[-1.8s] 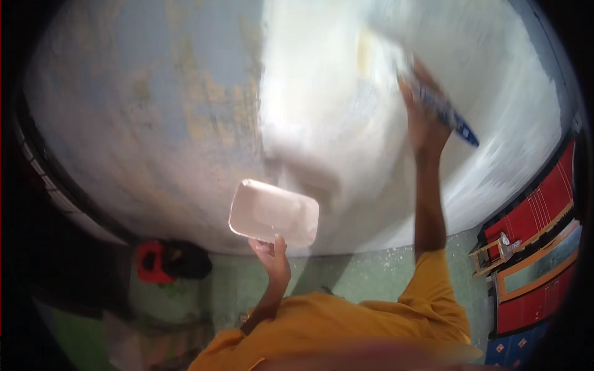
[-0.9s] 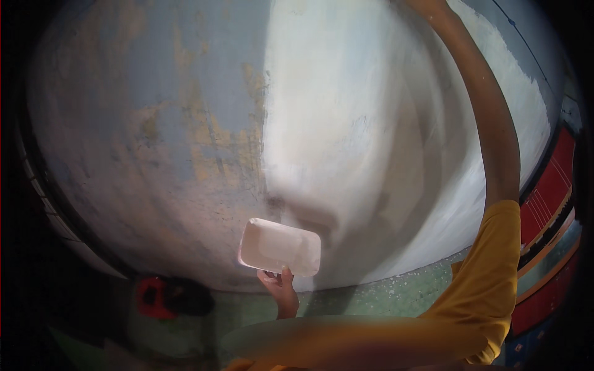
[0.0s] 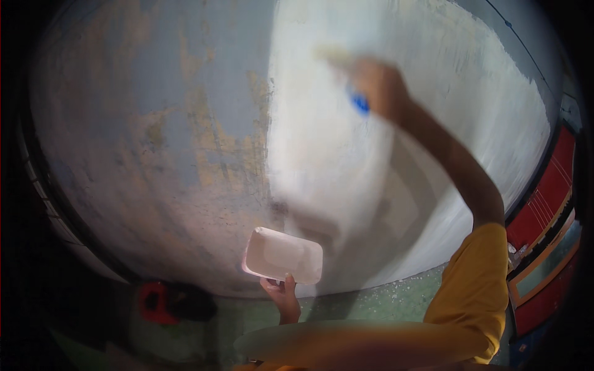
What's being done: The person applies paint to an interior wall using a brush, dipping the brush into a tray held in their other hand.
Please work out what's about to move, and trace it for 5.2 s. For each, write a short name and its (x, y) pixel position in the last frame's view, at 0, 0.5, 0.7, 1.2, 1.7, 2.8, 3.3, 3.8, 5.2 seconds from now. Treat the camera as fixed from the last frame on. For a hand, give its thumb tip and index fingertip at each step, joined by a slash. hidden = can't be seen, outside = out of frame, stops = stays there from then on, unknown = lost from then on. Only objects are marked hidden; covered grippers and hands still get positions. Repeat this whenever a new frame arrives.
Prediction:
blue-handled paintbrush: (347, 79) (339, 93) (335, 98) (336, 59) (336, 25) (330, 145) (358, 108) (387, 70) (331, 132)
right hand: (352, 81)/(335, 61) outside (344, 100)/(326, 85) outside (331, 37)/(343, 30) (336, 142)/(319, 126) outside (381, 76)/(378, 66) (334, 134)/(324, 123)

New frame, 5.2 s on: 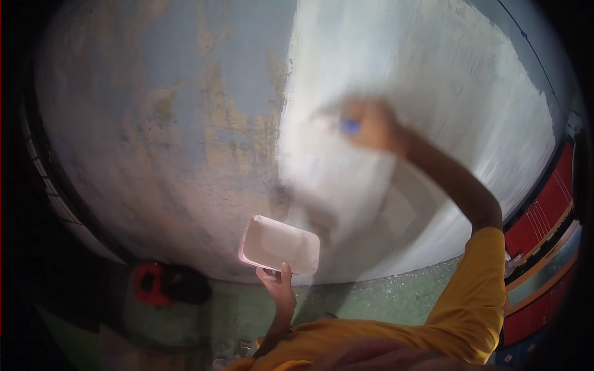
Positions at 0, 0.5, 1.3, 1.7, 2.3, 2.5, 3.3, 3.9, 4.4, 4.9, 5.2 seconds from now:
pink plastic paint tray: (279, 246) (276, 246) (276, 245) (280, 245) (281, 242) (277, 247) (276, 246) (270, 244) (276, 254) (279, 263) (284, 265)
blue-handled paintbrush: (338, 119) (326, 85) (309, 128) (315, 92) (324, 39) (327, 23) (318, 139) (337, 242) (320, 257) (310, 263) (309, 263)
left hand: (284, 263)/(269, 256) (280, 264)/(265, 258) (282, 263)/(264, 255) (285, 264)/(266, 255) (285, 261)/(266, 253) (284, 263)/(265, 256) (283, 263)/(263, 257) (280, 262)/(255, 253) (291, 275)/(261, 263) (288, 278)/(269, 266) (289, 279)/(274, 267)
right hand: (340, 121)/(331, 108) (338, 82)/(321, 67) (318, 116)/(306, 110) outside outside (338, 23)/(333, 12) (325, 141)/(313, 123) (326, 236)/(327, 225) (308, 252)/(310, 246) (300, 260)/(299, 255) (299, 265)/(298, 259)

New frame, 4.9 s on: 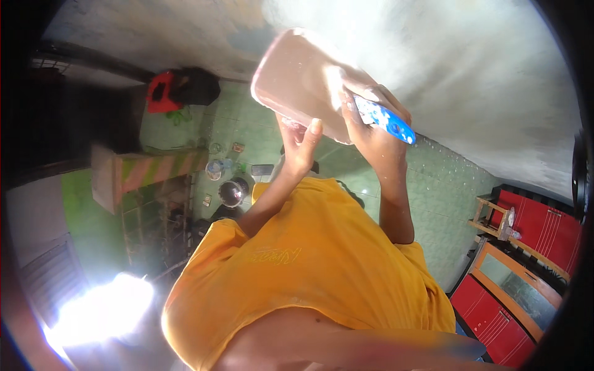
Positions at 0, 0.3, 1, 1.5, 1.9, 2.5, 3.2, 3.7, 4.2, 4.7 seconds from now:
pink plastic paint tray: (306, 85) (314, 91) (320, 81) (315, 75) (318, 78) (316, 82) (316, 82) (310, 78) (305, 77) (304, 76)
blue-handled paintbrush: (368, 108) (367, 108) (413, 123) (486, 63) outside outside outside hidden hidden outside
left hand: (315, 119)/(286, 87) (317, 122)/(295, 90) (306, 108)/(294, 80) (299, 107)/(286, 77) (303, 106)/(292, 81) (303, 108)/(292, 86) (304, 106)/(294, 87) (297, 105)/(289, 85) stops
right hand: (349, 94)/(352, 85) (346, 104)/(346, 92) (425, 123)/(419, 108) (490, 60)/(489, 45) (446, 2)/outside unknown

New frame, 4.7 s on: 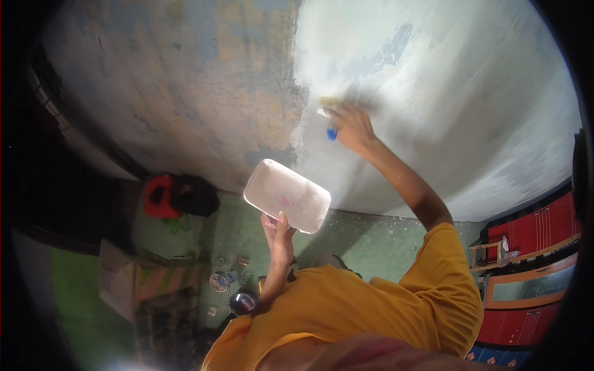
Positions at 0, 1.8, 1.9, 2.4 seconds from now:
blue-handled paintbrush: (329, 117) (320, 83) (311, 122) (395, 80)
right hand: (338, 116)/(328, 102) (328, 77)/(317, 64) (318, 116)/(310, 106) (409, 59)/(401, 40)

